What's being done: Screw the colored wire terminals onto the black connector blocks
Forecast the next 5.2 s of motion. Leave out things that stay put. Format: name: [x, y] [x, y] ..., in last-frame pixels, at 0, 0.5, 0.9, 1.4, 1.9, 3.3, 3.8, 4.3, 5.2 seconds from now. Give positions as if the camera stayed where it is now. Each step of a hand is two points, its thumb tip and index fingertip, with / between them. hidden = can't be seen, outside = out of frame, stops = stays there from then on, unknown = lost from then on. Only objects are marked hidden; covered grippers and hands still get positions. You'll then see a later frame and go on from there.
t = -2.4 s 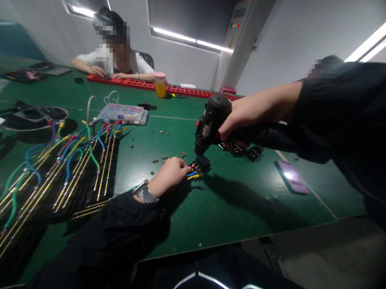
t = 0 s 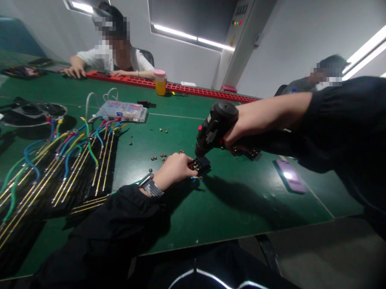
black cordless drill: [217, 127] [219, 130] [218, 132] [218, 133] [226, 138] [226, 141] [324, 193] [316, 214] [305, 246]
black strip with brass rails and colored wires: [107, 204] [108, 204] [108, 203] [108, 204] [108, 204] [106, 203] [150, 196] stops
black connector block: [201, 165] [201, 166] [202, 166] [203, 167] [202, 169] [206, 180] stops
left hand: [196, 172]/[192, 170] [197, 172]/[192, 170] [196, 172]/[192, 170] [196, 172]/[192, 171] [196, 173]/[192, 170] [199, 188]/[197, 182] [182, 174]/[185, 165] [171, 165]/[171, 166] [203, 188]/[203, 184]

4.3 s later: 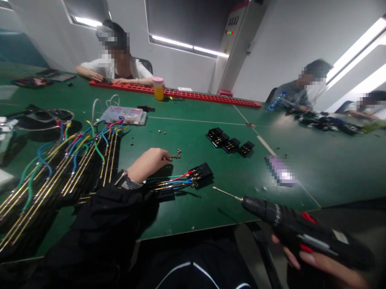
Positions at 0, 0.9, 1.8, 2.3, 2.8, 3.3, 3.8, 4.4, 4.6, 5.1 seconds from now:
black cordless drill: [286, 190] [280, 220] [278, 213] [269, 202] [261, 202] [261, 205] [230, 154] [204, 149] stops
black strip with brass rails and colored wires: [151, 191] [151, 191] [106, 196] [107, 194] [111, 196] [111, 197] [110, 198] [106, 194] [106, 191] [107, 199]
black connector block: [203, 174] [203, 174] [204, 175] [202, 173] [203, 172] [203, 171] [201, 171] [197, 169] stops
left hand: [170, 162]/[170, 164] [196, 178]/[197, 174] [188, 185]/[190, 180] [186, 175]/[183, 177] [188, 176]/[184, 177] [188, 177]/[194, 172] [187, 175]/[191, 174] stops

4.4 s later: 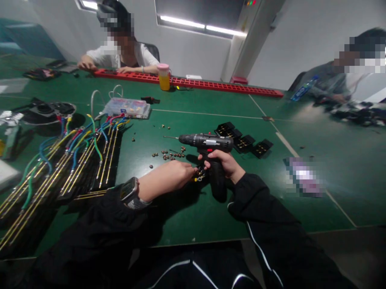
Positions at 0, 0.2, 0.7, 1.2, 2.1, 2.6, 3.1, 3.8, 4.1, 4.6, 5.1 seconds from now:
black strip with brass rails and colored wires: [103, 195] [102, 193] [104, 201] [107, 204] hidden hidden [181, 266] [169, 252] [167, 253] [172, 252] [170, 251]
black connector block: [201, 170] [201, 171] [201, 171] [203, 173] [203, 174] [208, 178] [211, 181] [212, 179] [210, 179] stops
right hand: [209, 155]/[201, 156] [209, 155]/[201, 155] [207, 147]/[202, 153] [207, 148]/[201, 152] [208, 147]/[202, 151] [209, 157]/[203, 157] [211, 162]/[203, 158] [211, 162]/[203, 157] [211, 161]/[204, 157] [211, 162]/[205, 159] [211, 161]/[206, 162]

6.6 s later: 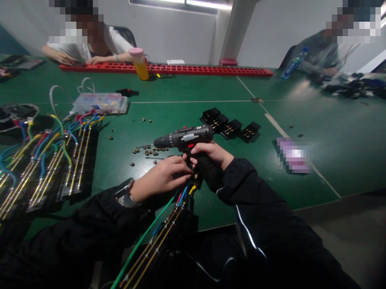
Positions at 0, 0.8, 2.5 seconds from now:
black cordless drill: [189, 141] [190, 141] [271, 159]
right hand: [193, 152]/[188, 153] [194, 150]/[186, 152] [280, 183]/[266, 177]

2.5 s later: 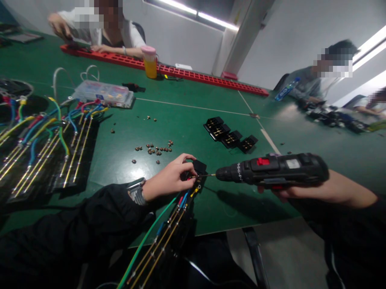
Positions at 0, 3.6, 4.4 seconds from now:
black cordless drill: [274, 172] [236, 136] [236, 138]
left hand: [194, 181]/[196, 179] [201, 190]/[202, 168] [201, 190]/[203, 167]
right hand: [282, 193]/[269, 187] [239, 169]/[243, 176] [245, 173]/[255, 179]

